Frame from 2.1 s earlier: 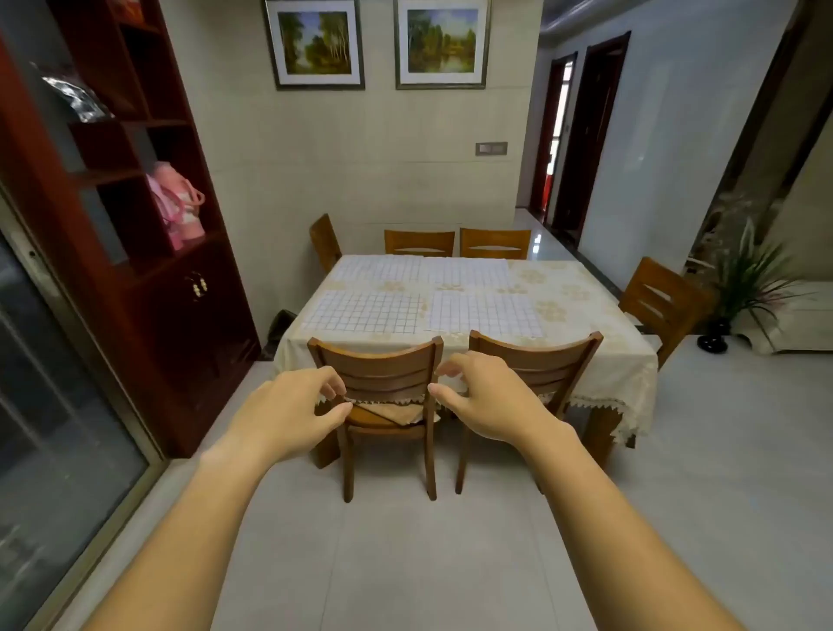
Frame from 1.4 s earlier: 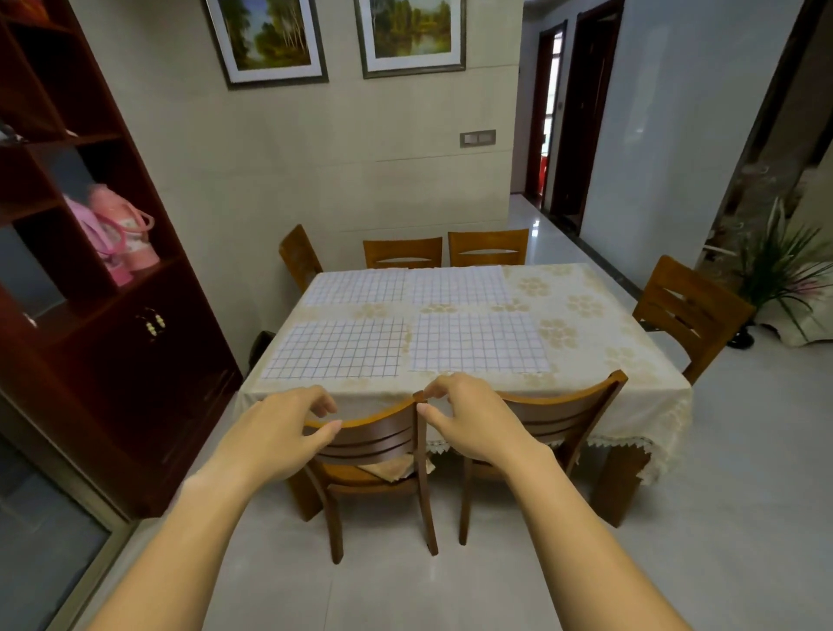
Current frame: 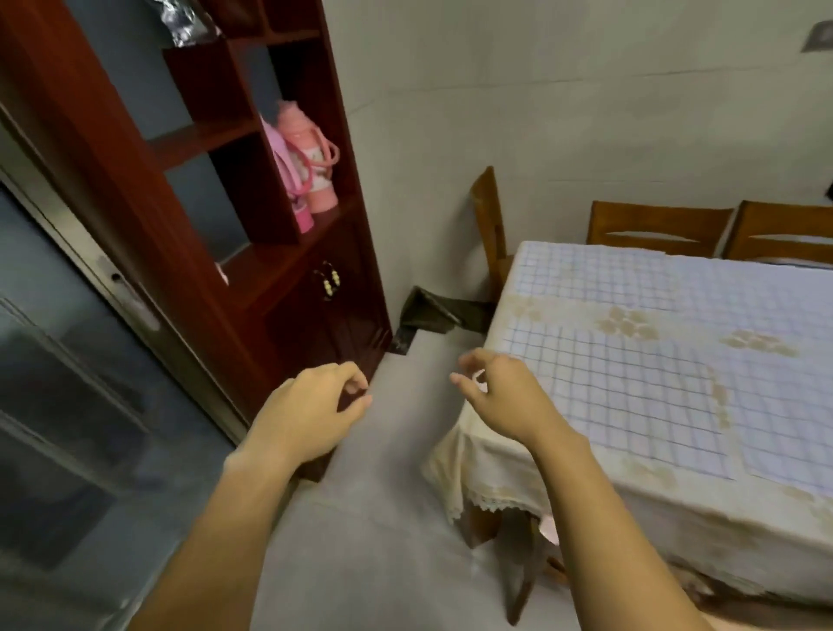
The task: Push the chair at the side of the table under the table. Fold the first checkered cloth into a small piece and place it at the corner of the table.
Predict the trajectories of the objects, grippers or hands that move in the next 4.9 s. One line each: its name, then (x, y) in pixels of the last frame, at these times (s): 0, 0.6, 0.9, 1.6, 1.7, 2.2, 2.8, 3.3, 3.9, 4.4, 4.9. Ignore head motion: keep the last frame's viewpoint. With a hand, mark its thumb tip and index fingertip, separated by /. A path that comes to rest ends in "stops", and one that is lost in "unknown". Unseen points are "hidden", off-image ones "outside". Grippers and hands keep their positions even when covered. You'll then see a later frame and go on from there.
white checkered cloth: (614, 393) (614, 393) (614, 393) (614, 393) (614, 393) (614, 393) (586, 379) (590, 389) (591, 393) (593, 385) (587, 375)
left hand: (371, 394)/(367, 388) (339, 284)/(340, 282) (349, 236)/(351, 234) (463, 200)/(471, 201) (492, 206)/(499, 206) (603, 234)/(597, 236) (590, 354)/(625, 353) (603, 359)/(633, 356) (610, 344)/(635, 334) (595, 347)/(633, 335) (591, 340)/(627, 328)
right hand: (453, 375)/(457, 363) (384, 274)/(392, 268) (382, 228)/(392, 225) (494, 206)/(503, 208) (522, 220)/(533, 223) (611, 256)/(628, 269) (589, 365)/(624, 384) (606, 374)/(639, 390) (606, 414)/(629, 446) (593, 392)/(625, 426) (580, 368)/(615, 387)

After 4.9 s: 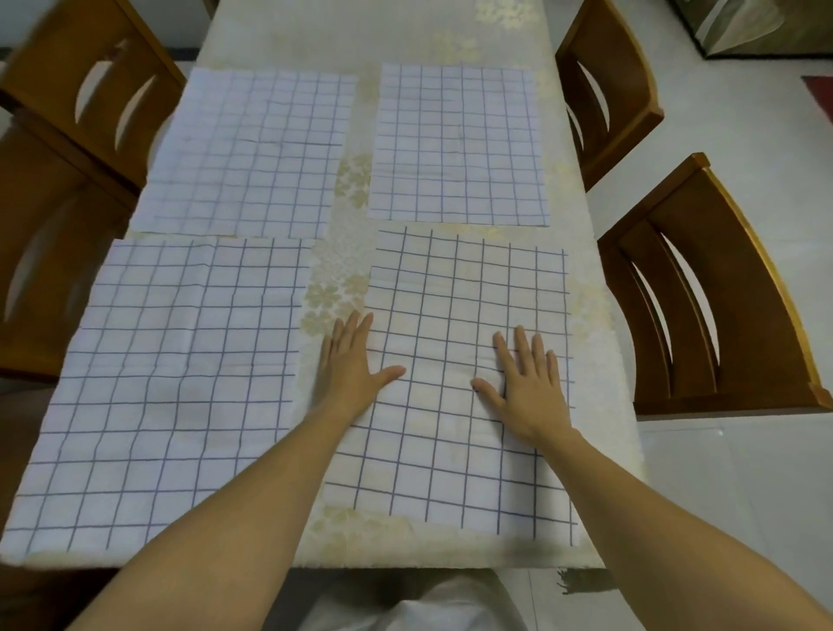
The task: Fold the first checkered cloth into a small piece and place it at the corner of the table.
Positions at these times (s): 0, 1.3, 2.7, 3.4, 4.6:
white checkered cloth: (456, 371) (475, 380) (474, 379) (480, 376) (496, 378)
left hand: (404, 365)/(365, 311) (454, 365)/(428, 326) (433, 360)/(417, 315) (457, 360)/(443, 318) (486, 363)/(475, 322)
right hand: (479, 379)/(501, 333) (467, 385)/(508, 358) (469, 357)/(486, 319) (472, 351)/(497, 322) (606, 340)/(609, 362)

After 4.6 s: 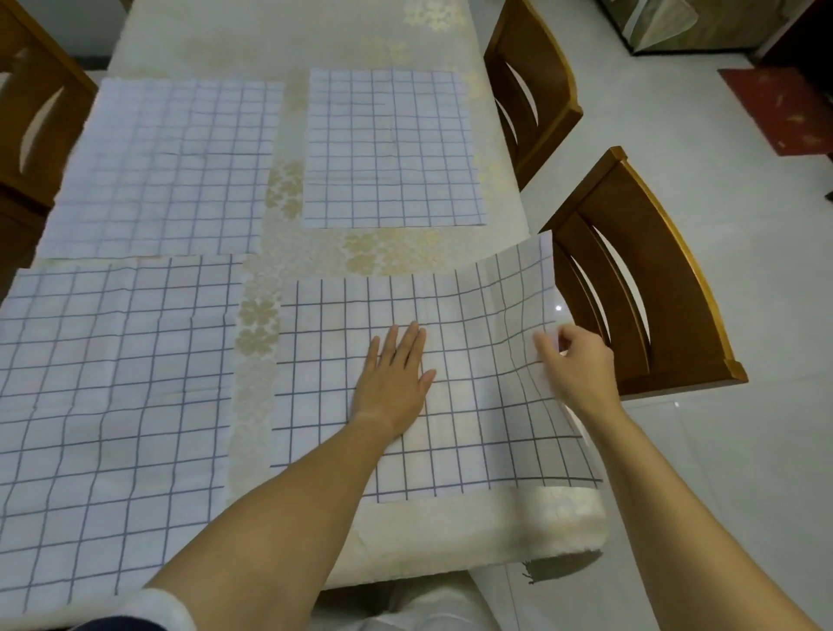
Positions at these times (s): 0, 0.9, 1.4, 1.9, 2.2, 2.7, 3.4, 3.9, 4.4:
white checkered cloth: (440, 380) (358, 384) (353, 389) (358, 387) (361, 386) (357, 385) (356, 387) (370, 391) (424, 421)
left hand: (430, 366)/(416, 326) (313, 333)/(319, 322) (295, 363)/(283, 357) (348, 383)/(327, 334) (367, 403)/(350, 357) (433, 417)/(420, 376) (418, 401)/(409, 364) (415, 357)/(444, 354) (420, 334)/(406, 333)
right hand: (538, 334)/(542, 355) (341, 323)/(359, 349) (383, 360)/(401, 330) (390, 391)/(410, 350) (397, 393)/(419, 349) (423, 344)/(424, 318) (438, 325)/(452, 313) (426, 395)/(444, 400) (471, 354)/(471, 350)

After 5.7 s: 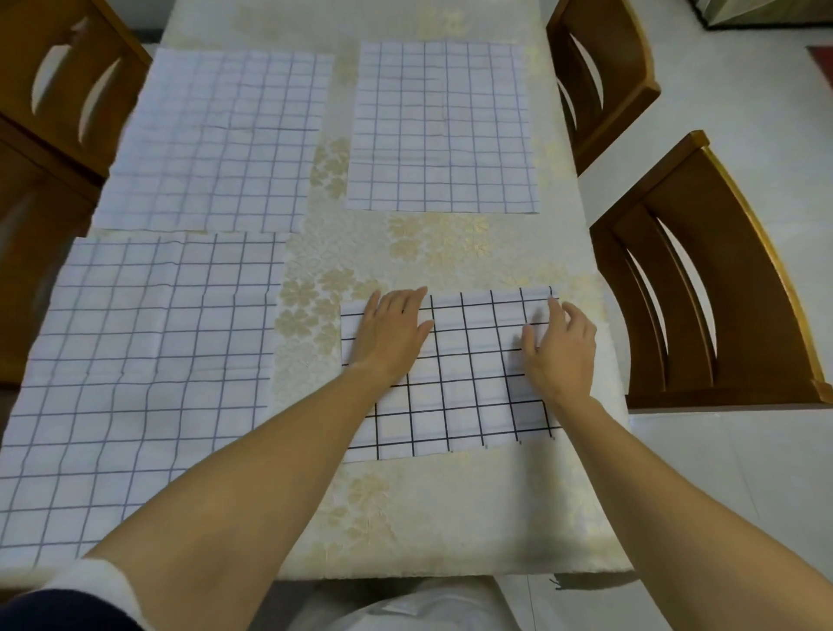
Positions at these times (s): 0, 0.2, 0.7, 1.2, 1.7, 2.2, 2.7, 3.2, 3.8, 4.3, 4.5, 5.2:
white checkered cloth: (458, 371) (460, 371) (461, 374) (465, 371) (465, 371) (448, 371) (427, 376) (399, 372) (397, 378) stops
left hand: (428, 317)/(419, 284) (437, 300)/(427, 280) (434, 299)/(424, 289) (448, 336)/(443, 303) (454, 348)/(440, 306) (450, 347)/(439, 306) (447, 349)/(439, 309) (372, 320)/(377, 329) (351, 337)/(334, 315) (428, 339)/(450, 303) (435, 331)/(451, 299) (438, 338)/(447, 302)
right hand: (529, 327)/(552, 302) (508, 316)/(521, 283) (469, 303)/(485, 287) (532, 300)/(558, 310) (562, 349)/(574, 374) (499, 340)/(502, 369) (448, 342)/(447, 320) (356, 385)/(365, 350) (428, 379)/(435, 341) (425, 381)/(432, 346) (445, 381)/(450, 345) (441, 426)/(466, 379)

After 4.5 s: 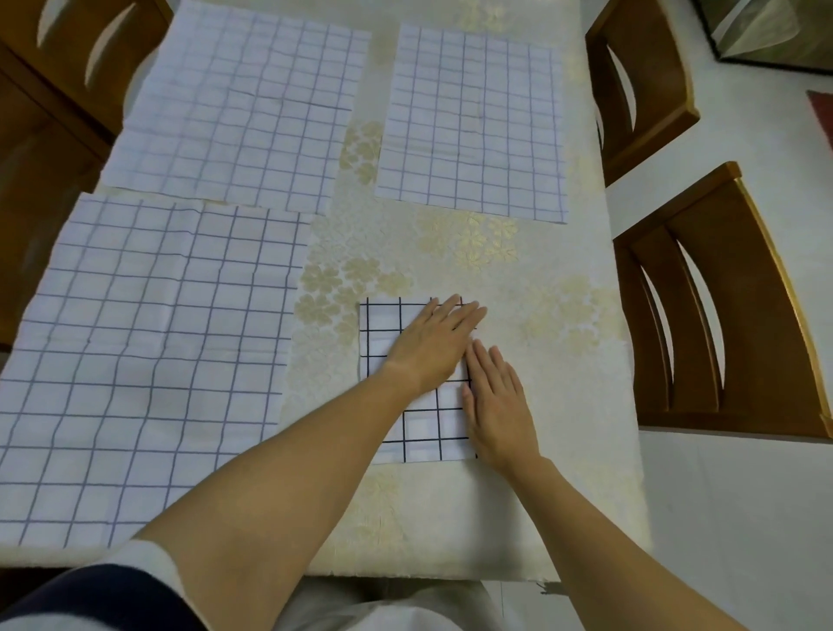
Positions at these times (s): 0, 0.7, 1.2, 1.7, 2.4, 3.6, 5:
white checkered cloth: (415, 381) (420, 382) (426, 384) (467, 384) (465, 377) (468, 377) (429, 361)
left hand: (460, 333)/(479, 302) (463, 340)/(475, 304) (474, 340)/(480, 329) (455, 324)/(446, 322) (455, 362)/(446, 317) (460, 366)/(453, 320) (411, 319)/(407, 316)
right hand: (467, 384)/(473, 348) (461, 429)/(487, 384) (472, 379)/(488, 388) (525, 343)/(526, 334) (479, 376)/(506, 340) (522, 377)/(536, 400) (384, 379)/(417, 325)

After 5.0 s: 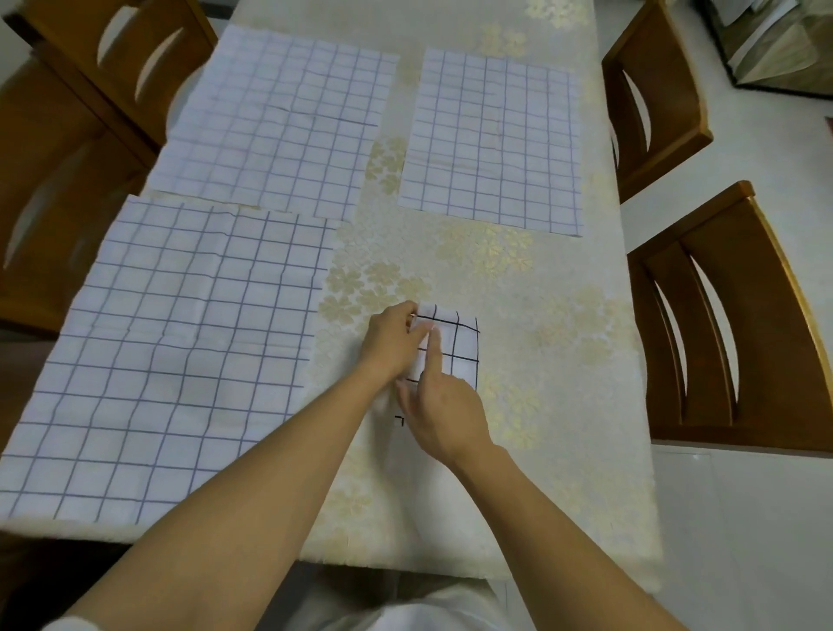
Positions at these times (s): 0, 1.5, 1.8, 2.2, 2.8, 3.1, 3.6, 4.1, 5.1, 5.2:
white checkered cloth: (445, 362) (431, 377) (430, 376) (432, 374) (432, 400) (448, 385) (455, 379) stops
left hand: (428, 321)/(425, 319) (430, 338)/(478, 313) (435, 337)/(482, 317) (442, 335)/(482, 318) (457, 353)/(442, 336) (464, 330)/(457, 325) (451, 320)/(451, 323) (425, 329)/(418, 303) (446, 366)/(446, 325) (447, 367)/(447, 326)
right hand: (402, 376)/(435, 325) (454, 398)/(468, 362) (459, 403)/(465, 367) (470, 457)/(465, 423) (462, 366)/(469, 369) (468, 347)/(478, 374) (480, 348)/(484, 366) (514, 336)/(525, 319) (455, 357)/(461, 327) (456, 360)/(466, 328)

